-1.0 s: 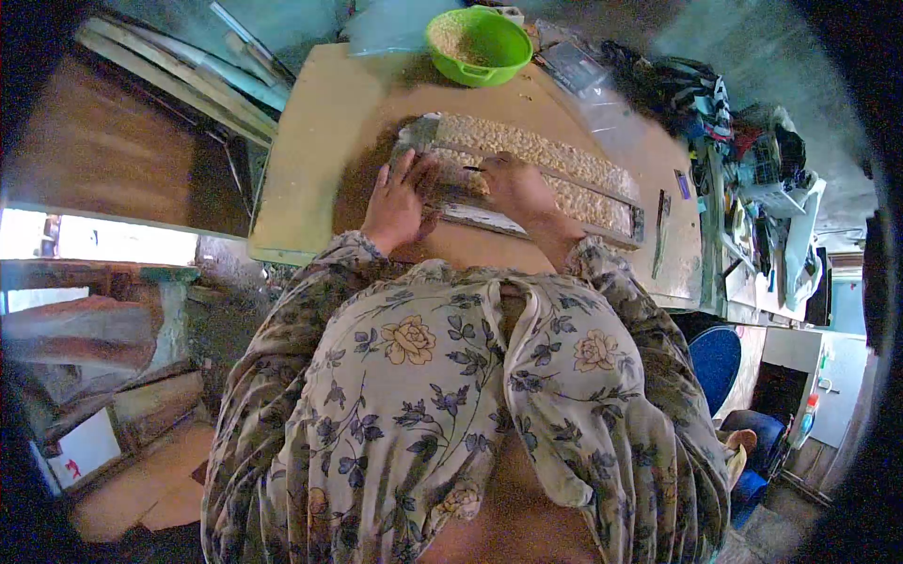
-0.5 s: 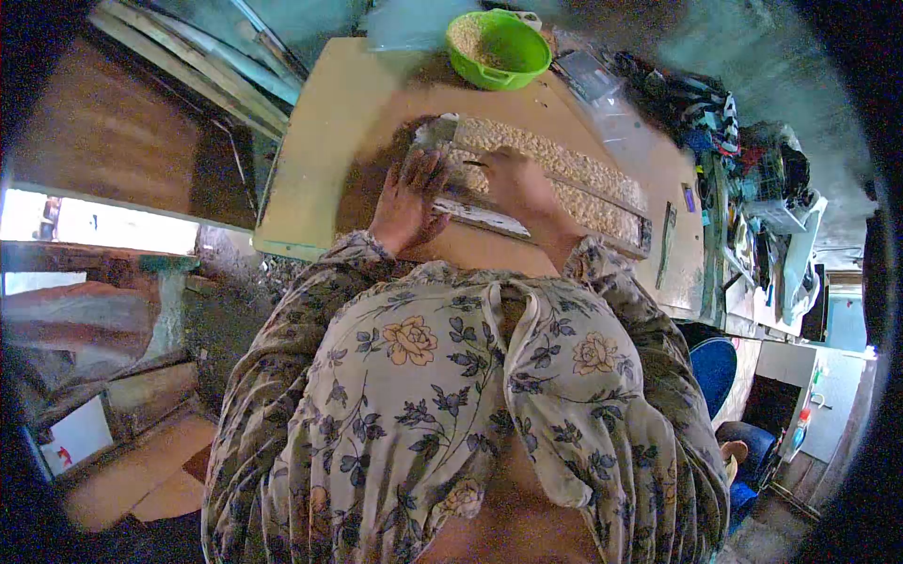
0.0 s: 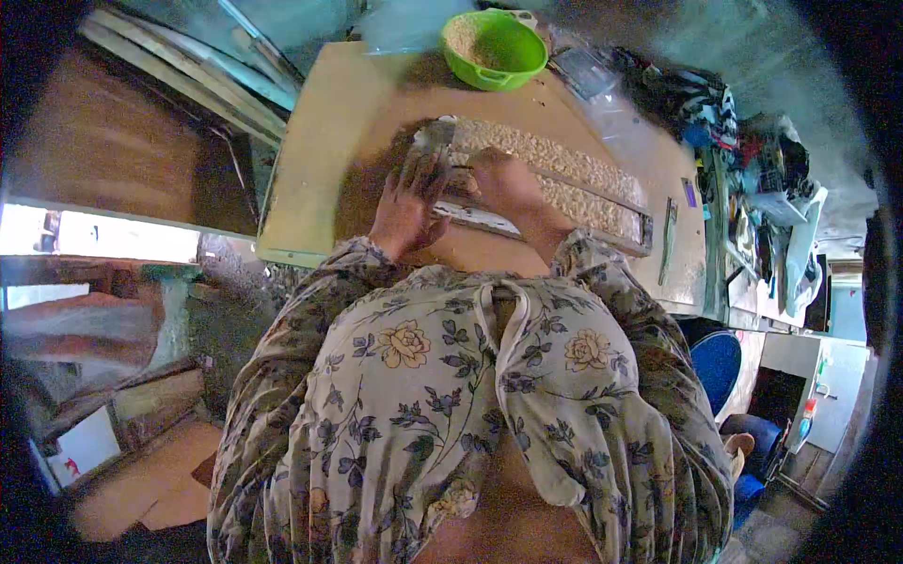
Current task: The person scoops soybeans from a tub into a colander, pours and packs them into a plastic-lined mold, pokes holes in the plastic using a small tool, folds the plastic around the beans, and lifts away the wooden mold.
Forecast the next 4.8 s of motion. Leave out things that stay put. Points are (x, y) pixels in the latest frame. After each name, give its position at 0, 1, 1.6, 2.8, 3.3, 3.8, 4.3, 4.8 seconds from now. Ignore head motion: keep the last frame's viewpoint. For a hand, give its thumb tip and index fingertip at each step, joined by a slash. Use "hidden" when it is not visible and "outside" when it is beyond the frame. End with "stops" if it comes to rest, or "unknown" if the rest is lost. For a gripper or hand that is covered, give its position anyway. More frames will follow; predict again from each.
small thin poking tool: (463, 166) (632, 279) (617, 271) (692, 275) hidden hidden hidden hidden
rectangular wooden mold frame: (550, 197) (550, 197) (550, 197) (550, 197) (472, 198) (485, 194) (492, 254) (496, 243)
long plastic-wrapped soybean packet: (559, 202) (559, 202) (559, 202) (559, 202) (559, 202) (559, 202) (559, 202) (512, 201)
left hand: (441, 217)/(447, 166) (564, 298)/(586, 261) (559, 281)/(580, 245) (574, 268)/(607, 231) (361, 177)/(348, 161) (365, 181)/(358, 170) (383, 239)/(364, 217) (384, 225)/(367, 205)
right hand: (482, 176)/(482, 171) (638, 287)/(636, 279) (622, 282)/(621, 274) (688, 275)/(693, 278) (670, 249)/(676, 248) (610, 212)/(621, 210) (603, 270)/(615, 271) (606, 259)/(620, 258)

